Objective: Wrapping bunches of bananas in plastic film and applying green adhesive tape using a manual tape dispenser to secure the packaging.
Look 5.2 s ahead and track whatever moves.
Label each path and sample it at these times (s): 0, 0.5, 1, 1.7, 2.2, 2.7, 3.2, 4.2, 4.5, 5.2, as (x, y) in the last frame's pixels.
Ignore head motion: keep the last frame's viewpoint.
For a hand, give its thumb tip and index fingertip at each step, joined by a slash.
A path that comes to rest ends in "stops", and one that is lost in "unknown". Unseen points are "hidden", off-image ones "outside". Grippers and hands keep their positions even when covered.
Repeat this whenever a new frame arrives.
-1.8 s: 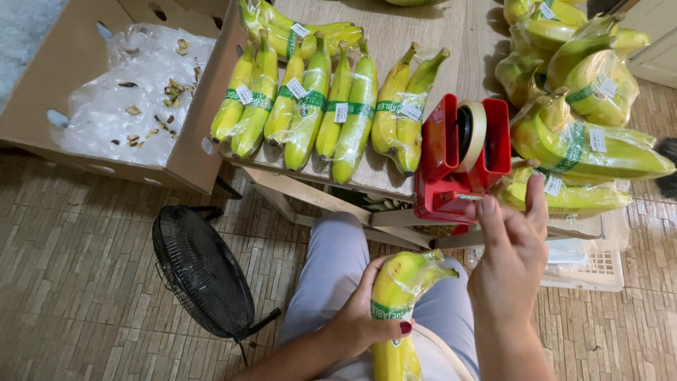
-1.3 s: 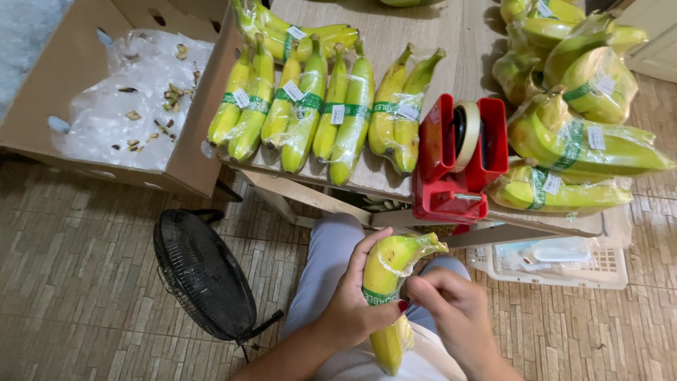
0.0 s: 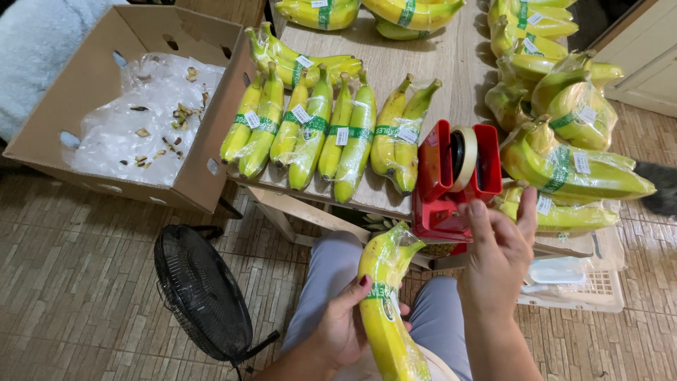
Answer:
plastic-wrapped banana bunch with green band: (385, 302) (393, 279) (392, 279) (405, 301) (376, 307) (385, 284) (398, 275) (388, 275) (398, 279) (397, 283)
left hand: (366, 277)/(399, 284) (409, 310)/(382, 245) (398, 304)/(364, 246) (416, 343)/(381, 265) (355, 303)/(376, 261) (397, 310)/(385, 252) (417, 298)/(394, 246) (390, 308)/(394, 241) (366, 310)/(381, 215) (359, 268)/(393, 230)
right hand: (475, 204)/(465, 209) (446, 300)/(437, 304) (419, 300)/(418, 313) (418, 312)/(418, 293) (479, 206)/(466, 203) (463, 233)/(456, 239) (420, 296)/(421, 310) (444, 327)/(418, 267) (421, 349)/(420, 289) (391, 376)/(397, 291)

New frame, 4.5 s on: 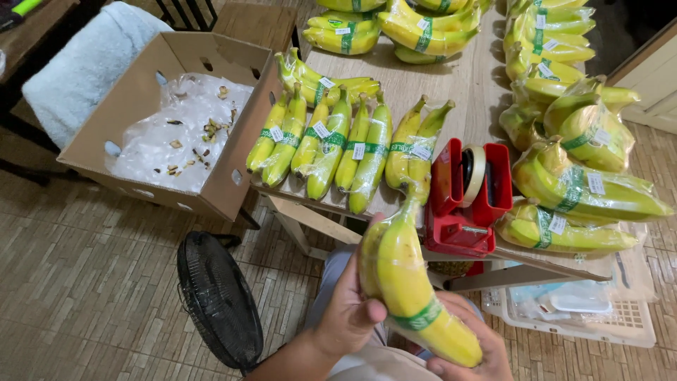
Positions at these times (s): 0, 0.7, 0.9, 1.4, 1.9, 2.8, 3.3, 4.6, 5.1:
plastic-wrapped banana bunch with green band: (407, 291) (407, 295) (415, 306) (400, 282) (372, 241) (376, 249) (420, 280) (397, 276) (390, 267)
left hand: (375, 314)/(393, 229) (370, 278)/(404, 245) (381, 278)/(422, 250) (367, 254)/(425, 259) (335, 230)/(361, 190) (347, 239)/(358, 199) (401, 289)/(417, 237) (365, 262)/(384, 226) (367, 261)/(379, 224)
right hand: (429, 363)/(430, 304) outside/(406, 302) (449, 379)/(418, 287) (496, 245)/(516, 228) (480, 220)/(481, 229) (475, 294)/(470, 294) (418, 338)/(438, 336) (473, 216)/(474, 220) (470, 295)/(467, 300)

